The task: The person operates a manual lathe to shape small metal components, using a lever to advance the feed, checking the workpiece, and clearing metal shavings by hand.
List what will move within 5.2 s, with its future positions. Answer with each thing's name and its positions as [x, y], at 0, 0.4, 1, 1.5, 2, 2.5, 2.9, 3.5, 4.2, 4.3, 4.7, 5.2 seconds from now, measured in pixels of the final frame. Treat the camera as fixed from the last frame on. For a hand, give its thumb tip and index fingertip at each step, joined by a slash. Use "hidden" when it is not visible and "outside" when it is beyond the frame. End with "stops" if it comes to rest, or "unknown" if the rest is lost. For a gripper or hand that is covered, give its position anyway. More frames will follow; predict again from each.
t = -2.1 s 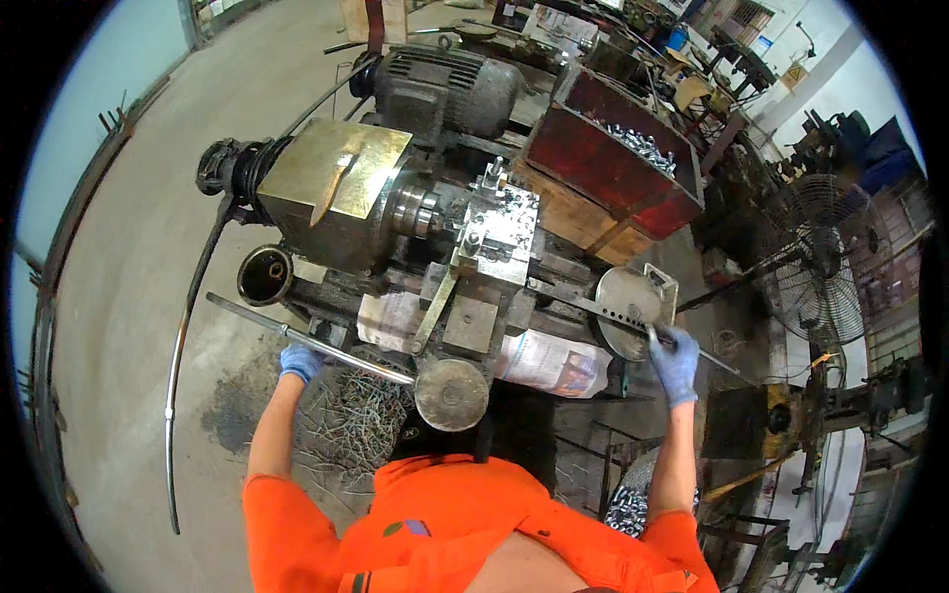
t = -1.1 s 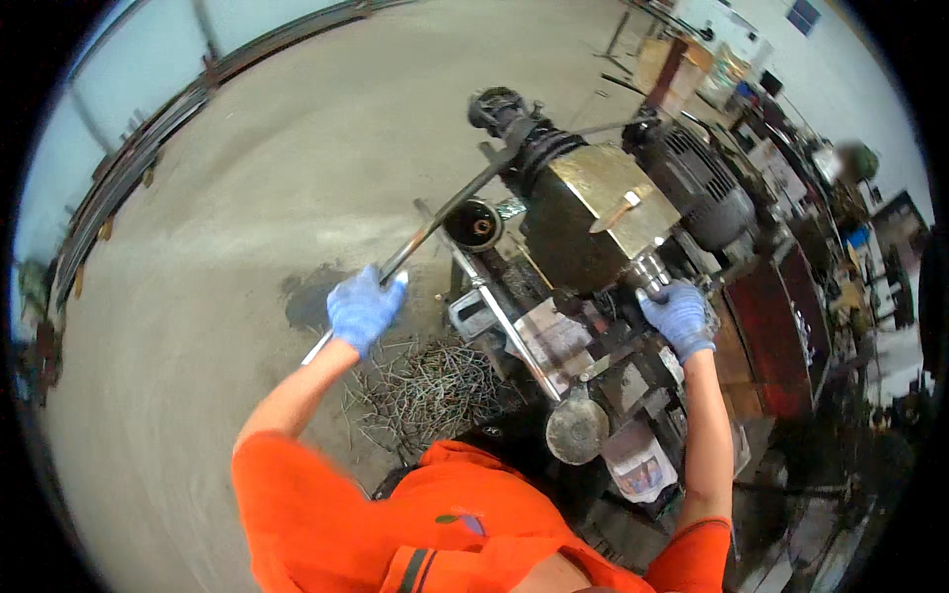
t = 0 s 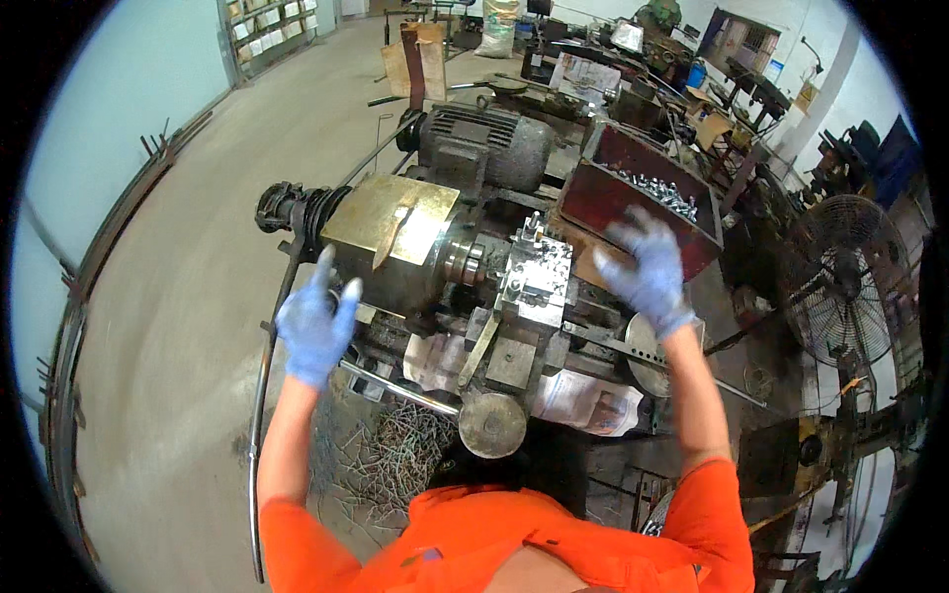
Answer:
small wooden-handled brush: [393, 234] [383, 240] [481, 264] [452, 284] [390, 228] stops
chrome lever with round hub: [371, 378] [371, 378] [371, 378] [371, 378] [371, 378] [356, 371] [350, 368] [343, 366] [347, 365] [353, 373] stops
small shiny metal fitting: hidden hidden hidden hidden hidden hidden hidden hidden hidden [681, 483] [564, 393] [547, 384]
left hand: [359, 287]/[329, 250] [375, 259]/[371, 240] [475, 275]/[474, 262] [442, 302]/[442, 286] [356, 269]/[344, 247] [386, 347]/[378, 358] [388, 346]/[378, 356] [386, 346]/[376, 348] [389, 345]/[384, 355] [395, 333]/[394, 344] [545, 379]/[548, 402] [552, 381]/[539, 390]
right hand: [599, 257]/[612, 228] [613, 393]/[622, 377] [622, 410]/[627, 398] [628, 414]/[635, 405] [671, 447]/[684, 445] [682, 518]/[684, 526] [665, 507]/[677, 512] [666, 509]/[678, 508] [680, 495]/[685, 507] [680, 479]/[683, 488] [553, 434]/[568, 408] [537, 423]/[549, 398]

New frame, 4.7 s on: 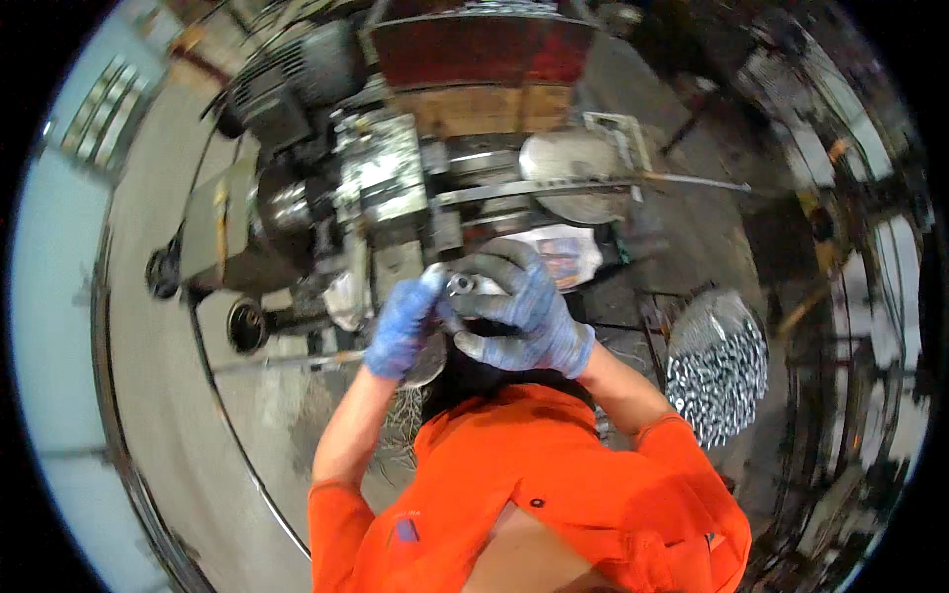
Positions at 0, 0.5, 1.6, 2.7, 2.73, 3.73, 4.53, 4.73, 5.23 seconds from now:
long steel collet lever: [220, 408] [220, 408] [240, 410] [209, 417] stops
chrome feed lever with large disc: [694, 181] [694, 181] [694, 181] [694, 181] [694, 181] [694, 182] [713, 270] stops
lathe carriage with shiny tool block: [381, 170] [381, 170] [381, 170] [381, 170] [381, 170] [430, 158] stops
small shiny metal fitting: [461, 283] [432, 284] [332, 203] [315, 202] stops
left hand: [432, 277]/[458, 297] [437, 278]/[440, 290] [259, 435]/[247, 436] [214, 422]/[204, 418] [232, 410]/[225, 408] [249, 361]/[246, 359] [268, 325]/[264, 329] stops
right hand: [466, 338]/[461, 303] [442, 332]/[443, 298] [325, 232]/[342, 205] [333, 205]/[348, 187] [341, 201]/[357, 182] [697, 200]/[710, 183] [742, 334]/[755, 332] stops

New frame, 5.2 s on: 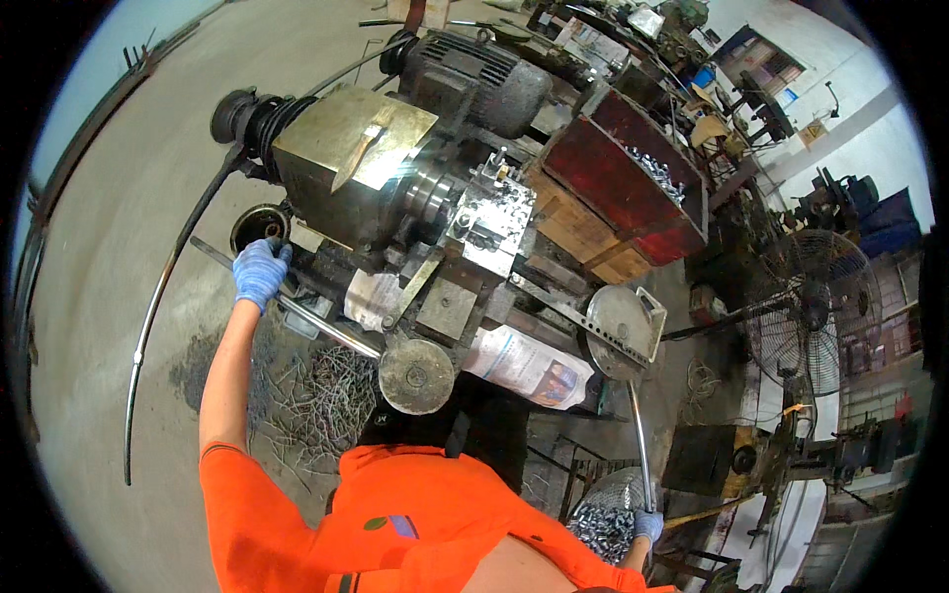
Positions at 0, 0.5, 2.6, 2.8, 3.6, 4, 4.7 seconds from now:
chrome feed lever with large disc: [642, 451] [641, 451] [633, 458] [632, 456] [632, 456] [633, 456] [660, 430]
lathe carriage with shiny tool block: [492, 221] [489, 217] [482, 217] [483, 217] [491, 217] [494, 219] [514, 219]
right hand: [639, 510]/[649, 514] [636, 511]/[647, 516] [622, 519]/[634, 522] [622, 521]/[632, 521] [617, 522]/[627, 527] [616, 522]/[624, 527] [644, 452]/[652, 455]

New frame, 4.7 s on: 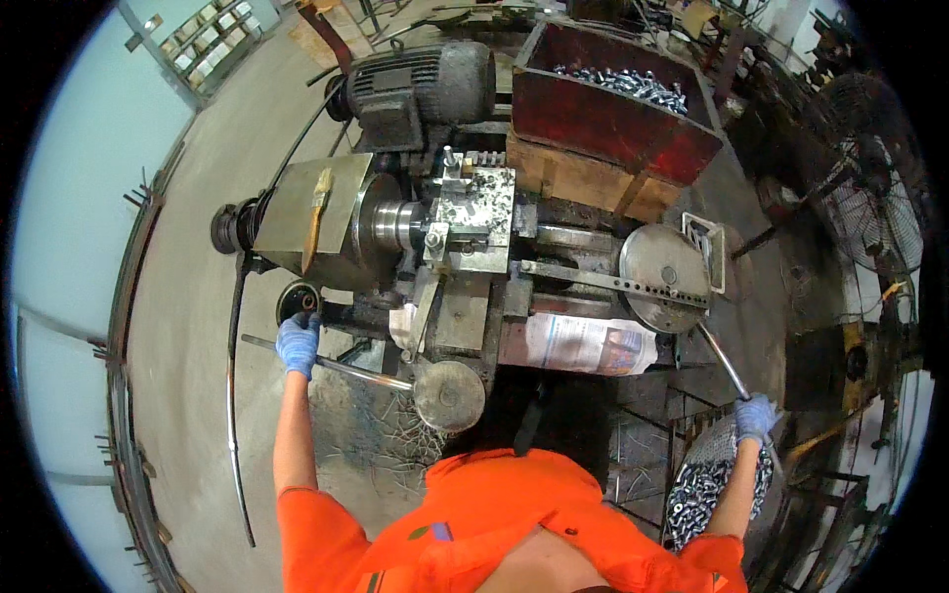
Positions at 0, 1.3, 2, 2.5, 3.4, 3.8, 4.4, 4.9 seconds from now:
small wooden-handled brush: [317, 218] [317, 218] [317, 218] [317, 218] [317, 218] [319, 220] [276, 208] [361, 190]
long steel collet lever: [231, 363] [231, 363] [231, 363] [261, 373] [254, 357] [246, 374] stops
chrome feed lever with large disc: [737, 382] [777, 334] stops
small shiny metal fitting: [418, 225] [418, 225] [418, 225] [424, 218] [580, 81] hidden hidden hidden
left hand: [315, 316]/[309, 316] [380, 356]/[377, 358] [282, 351]/[280, 347] [280, 389]/[270, 400] [278, 372]/[255, 360] [326, 251]/[301, 224] [273, 217]/[268, 207] [356, 204]/[353, 194]
right hand: [742, 398]/[752, 398] [679, 388]/[689, 383] [538, 237]/[543, 219] [407, 254]/[441, 229] [562, 111]/[585, 88] [551, 294]/[562, 267] [592, 355]/[601, 343] [600, 370]/[609, 361]

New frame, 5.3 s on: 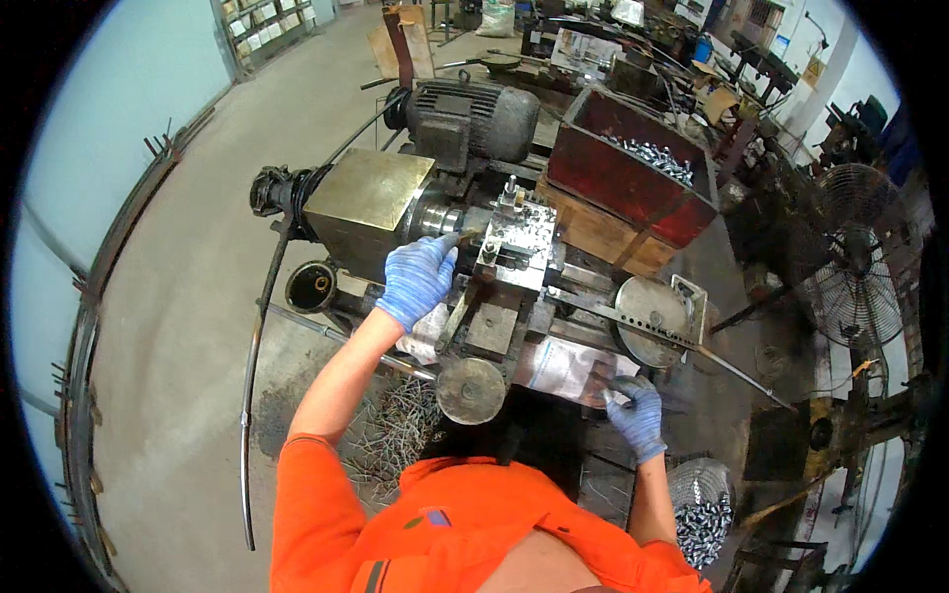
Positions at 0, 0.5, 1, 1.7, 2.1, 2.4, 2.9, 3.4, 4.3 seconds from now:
small wooden-handled brush: [460, 240] [417, 239] [368, 199] stops
small shiny metal fitting: hidden hidden hidden hidden hidden hidden [628, 389] [529, 350] [480, 318]
left hand: [454, 253]/[455, 239] [408, 250]/[413, 237] [334, 220]/[320, 198] [371, 307]/[357, 310] [364, 313]/[351, 317] [376, 317]/[364, 320] [503, 310]/[502, 313] [524, 339]/[532, 350] [481, 317]/[471, 331]
right hand: [607, 394]/[612, 386] [610, 398]/[616, 393] [611, 405]/[616, 399] [695, 503]/[699, 517] [691, 501]/[701, 504] [698, 492]/[708, 500] [615, 404]/[622, 386] [518, 382]/[523, 367] [473, 360]/[474, 328]

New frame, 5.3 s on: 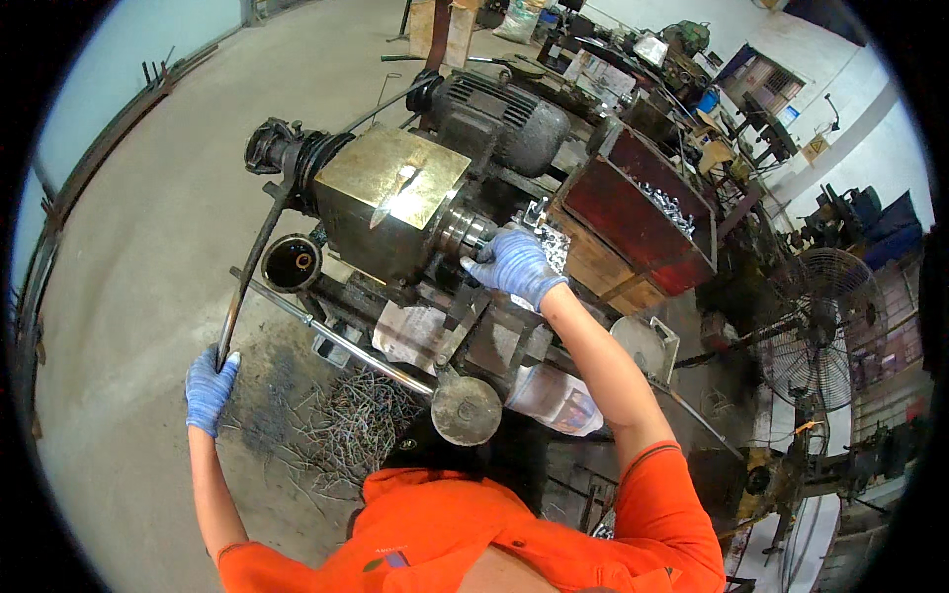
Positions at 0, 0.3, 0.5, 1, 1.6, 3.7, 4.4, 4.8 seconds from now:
long steel collet lever: [230, 322] [231, 319] [230, 318] [227, 326] [198, 276] [197, 303] stops
chrome feed lever with large disc: [707, 424] [707, 424] [707, 424] [707, 424] [707, 424] [658, 475] stops
lathe carriage with shiny tool block: [543, 259] [543, 259] [543, 259] [543, 259] [543, 259] [511, 256] stops
left hand: [234, 357]/[222, 354] [235, 355]/[223, 352] [234, 358]/[222, 355] [219, 387]/[206, 390] [199, 293]/[189, 280] [319, 277]/[311, 275] stops
right hand: [466, 265]/[493, 266] [464, 264]/[489, 260] [465, 266]/[488, 255] [465, 266]/[489, 263] [500, 258]/[515, 253] [656, 533]/[668, 536] stops

